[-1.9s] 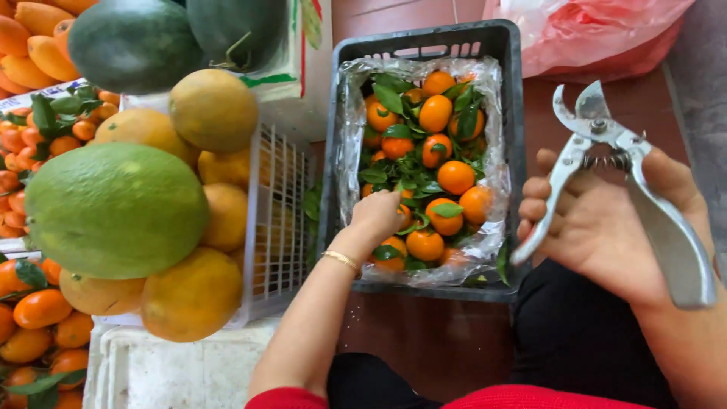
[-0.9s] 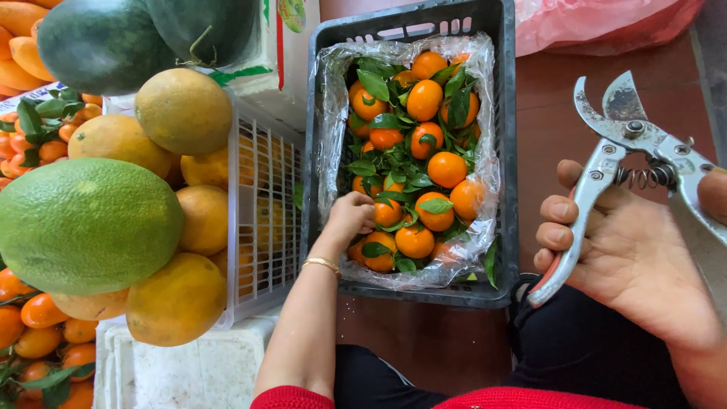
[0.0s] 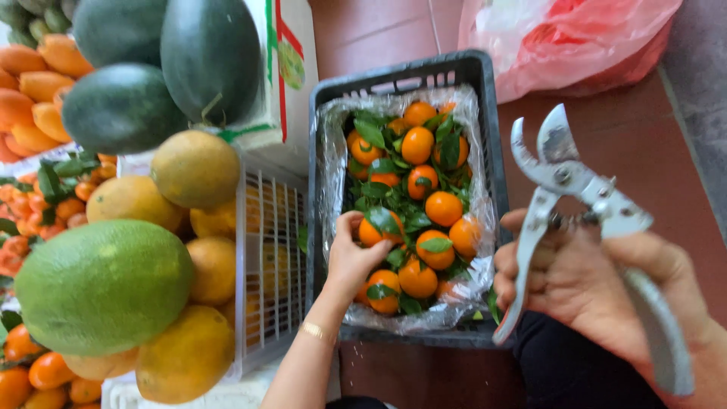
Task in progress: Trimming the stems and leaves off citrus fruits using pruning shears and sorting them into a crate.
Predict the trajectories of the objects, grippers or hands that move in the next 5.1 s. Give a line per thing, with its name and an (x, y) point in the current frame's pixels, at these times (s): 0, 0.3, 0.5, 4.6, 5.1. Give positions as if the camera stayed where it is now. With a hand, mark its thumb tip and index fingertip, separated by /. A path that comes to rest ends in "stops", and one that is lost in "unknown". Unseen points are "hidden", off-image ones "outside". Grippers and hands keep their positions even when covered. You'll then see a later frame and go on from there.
metal pruning shears: (571, 185) (499, 251) (471, 257) hidden hidden
round leafy orange: (379, 228) (353, 254) (308, 269) hidden hidden
left hand: (389, 242)/(366, 218) (343, 272)/(336, 233) (295, 261)/(332, 231) outside outside
right hand: (612, 245)/(505, 228) (507, 330)/(457, 252) (468, 323)/(459, 284) unknown

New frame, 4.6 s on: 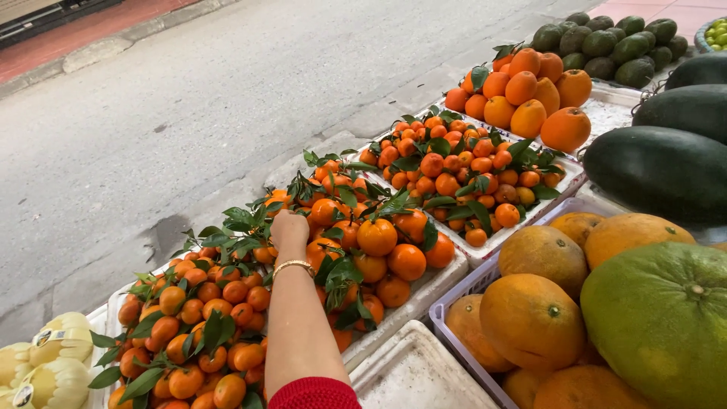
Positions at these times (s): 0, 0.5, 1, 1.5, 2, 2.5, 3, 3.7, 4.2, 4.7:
left hand: (289, 218)/(291, 217) (285, 203)/(285, 188) outside outside outside outside outside outside outside outside

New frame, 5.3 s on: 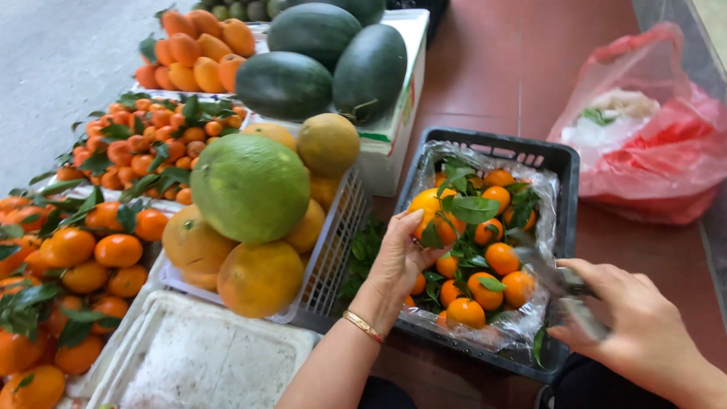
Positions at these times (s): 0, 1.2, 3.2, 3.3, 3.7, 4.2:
metal pruning shears: (557, 284) (517, 240) hidden hidden (587, 207) (655, 182)
yellowish leafy orange: (431, 211) (421, 232) (269, 356) (266, 355) (272, 353) (272, 353)
left hand: (420, 213)/(418, 213) (430, 233)/(412, 210) (287, 368)/(256, 384) (281, 378)/(258, 390) (340, 369)/(318, 352) (482, 305)/(451, 291)
right hand: (556, 337)/(564, 266) (506, 276)/(510, 218) unknown

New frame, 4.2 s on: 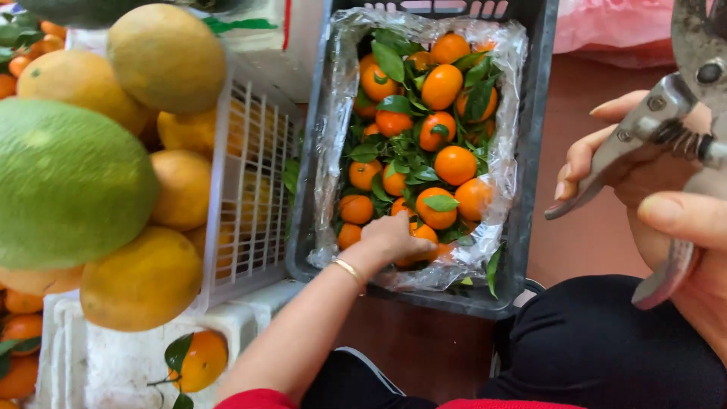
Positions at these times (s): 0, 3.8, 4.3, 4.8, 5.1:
metal pruning shears: (699, 97) hidden hidden (663, 153) outside
round orange with short stem: (420, 241) (223, 398) hidden hidden hidden
left hand: (435, 245)/(403, 227) (232, 406)/(209, 406) (125, 378)/(59, 345) unknown

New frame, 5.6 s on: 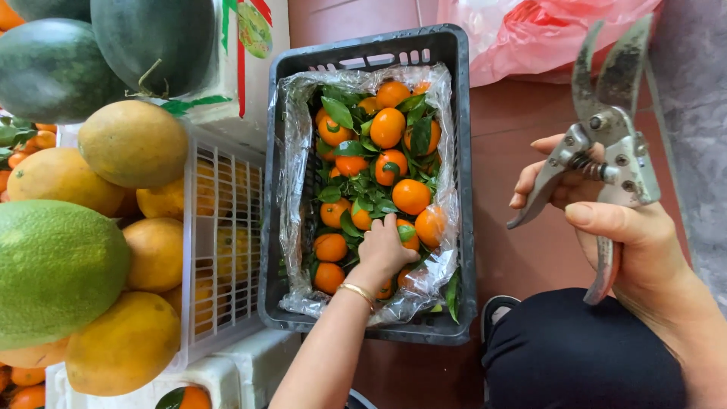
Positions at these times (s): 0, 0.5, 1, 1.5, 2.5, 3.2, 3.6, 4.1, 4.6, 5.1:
metal pruning shears: (605, 136) (579, 141) (599, 145) (588, 147) (518, 170) (492, 172) (473, 182) (412, 173) (462, 122) (441, 184)
large oval orange: (387, 127) (387, 127) (387, 127) (391, 124) (315, 149) (365, 199) (347, 216) (311, 205) (250, 223) (224, 236)
orange with long leaves: hidden hidden hidden hidden (354, 162) (430, 198) (421, 221) (384, 219) (324, 242) (290, 261)
left hand: (417, 254)/(393, 222) (413, 258)/(391, 225) (381, 171)/(374, 162) (397, 142)/(384, 116) (324, 166)/(303, 131) (376, 211)/(330, 178) (386, 267)/(315, 168) (324, 243)/(308, 182) (236, 264)/(264, 186) (225, 261)/(237, 201)
right hand: (578, 210)/(540, 148) (556, 208)/(522, 150) (573, 215)/(540, 152) (569, 212)/(533, 150) (510, 224)/(481, 173) (481, 191)/(417, 177) (476, 211)/(399, 174) (415, 199)/(365, 178) (451, 195)/(430, 143) (509, 183)/(451, 153)

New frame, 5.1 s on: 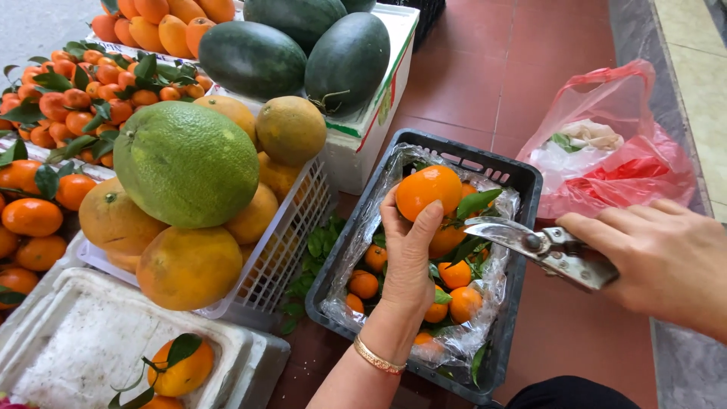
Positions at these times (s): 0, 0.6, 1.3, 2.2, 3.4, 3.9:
metal pruning shears: (543, 244) (522, 232) (524, 230) (550, 190) (548, 217) (579, 215)
large oval orange: (428, 193) (416, 194) (424, 196) (394, 202) (417, 210) (416, 220)
orange with long leaves: (448, 235) (434, 239) (433, 243) (435, 233) (510, 222) (544, 205)
left hand: (433, 206)/(408, 185) (419, 201)/(400, 191) (433, 206)/(404, 182) (372, 208)/(408, 196) (382, 207)/(417, 211) (380, 204)/(425, 220)
right hand: (597, 261)/(565, 223) (568, 248)/(549, 206) (583, 256)/(547, 204) (531, 230)/(526, 203) (551, 231)/(517, 210) (590, 216)/(542, 190)

